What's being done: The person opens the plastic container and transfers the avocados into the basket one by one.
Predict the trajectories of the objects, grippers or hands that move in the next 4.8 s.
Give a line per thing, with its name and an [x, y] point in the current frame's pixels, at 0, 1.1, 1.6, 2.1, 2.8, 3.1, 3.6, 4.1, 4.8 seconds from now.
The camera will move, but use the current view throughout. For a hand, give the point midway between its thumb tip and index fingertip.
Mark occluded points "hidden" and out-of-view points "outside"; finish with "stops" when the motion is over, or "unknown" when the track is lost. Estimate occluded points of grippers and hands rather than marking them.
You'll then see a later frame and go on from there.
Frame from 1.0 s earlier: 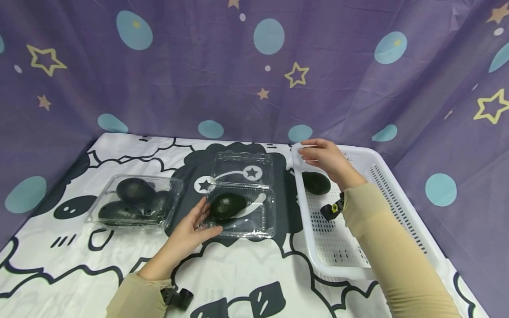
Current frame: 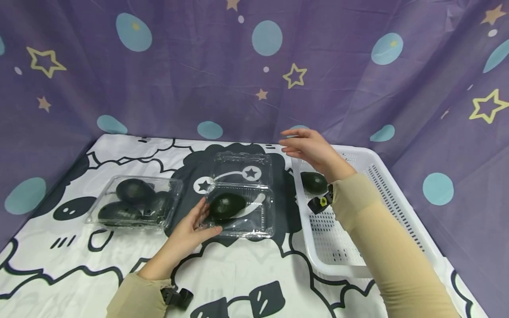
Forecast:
dark green avocado: [227, 206] [227, 206] [227, 206] [227, 206] [227, 206] [228, 208] [225, 216] stops
right hand: [275, 138] [238, 148] [227, 164] [220, 177] [218, 186] [217, 190] [212, 208] [210, 213] [208, 215]

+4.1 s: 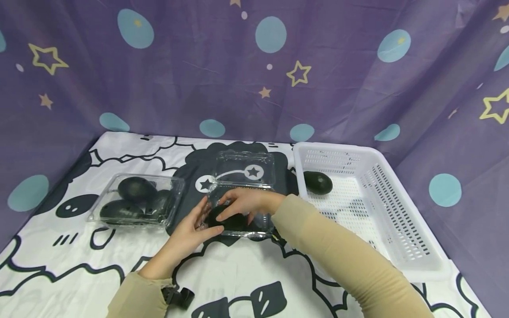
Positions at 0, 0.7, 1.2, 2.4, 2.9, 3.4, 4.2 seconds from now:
dark green avocado: [227, 218] [227, 218] [231, 217] [232, 195] [234, 181] [241, 172] [264, 161]
right hand: [212, 212] [209, 214] [211, 215] [216, 183] [218, 170] [228, 160] [252, 148]

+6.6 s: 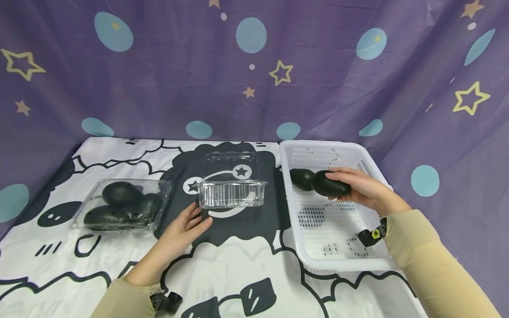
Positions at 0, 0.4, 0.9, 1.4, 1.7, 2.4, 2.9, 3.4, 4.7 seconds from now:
dark green avocado: [331, 184] [331, 189] [330, 195] [328, 199] [327, 200] [326, 201] [327, 202] [344, 206] [344, 206]
left hand: [196, 209] [197, 214] [197, 223] [192, 223] [188, 218] [173, 199] [157, 190] [149, 189] [128, 189]
right hand: [321, 174] [319, 181] [317, 187] [314, 189] [314, 191] [313, 191] [312, 192] [310, 186] [284, 153]

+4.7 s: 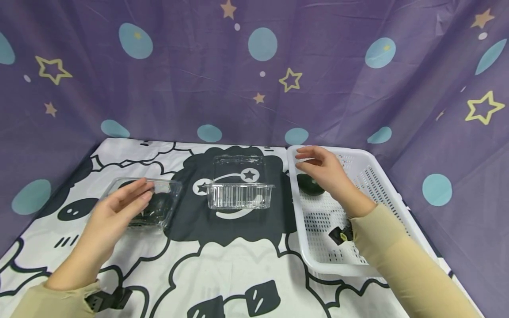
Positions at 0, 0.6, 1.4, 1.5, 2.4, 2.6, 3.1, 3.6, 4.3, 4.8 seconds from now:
left hand: [141, 187] [133, 188] [113, 190] [111, 190] [96, 200] [95, 202] [92, 203] [99, 201] [104, 198] [104, 199]
right hand: [291, 157] [270, 152] [253, 155] [250, 156] [239, 162] [238, 163] [234, 164] [227, 166] [223, 168] [216, 166]

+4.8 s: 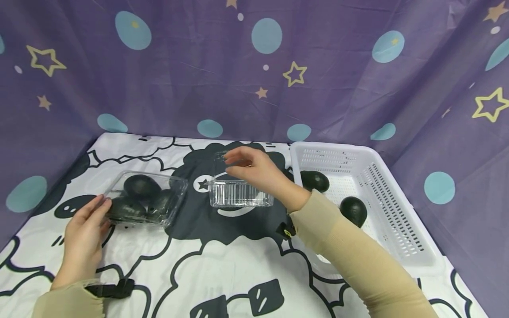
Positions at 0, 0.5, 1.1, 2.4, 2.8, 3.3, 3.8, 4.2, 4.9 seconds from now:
left hand: [102, 197] [102, 197] [99, 199] [98, 199] [98, 199] [99, 199] [99, 199] [101, 201] [106, 207]
right hand: [219, 164] [206, 165] [182, 168] [131, 204] [121, 215] stops

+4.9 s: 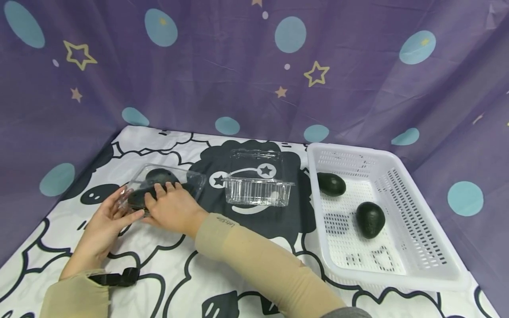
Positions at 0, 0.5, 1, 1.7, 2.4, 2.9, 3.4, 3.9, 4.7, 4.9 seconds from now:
right hand: [139, 207] [140, 204] [141, 202] [135, 200] [137, 200] [136, 197] [139, 199] [147, 203] stops

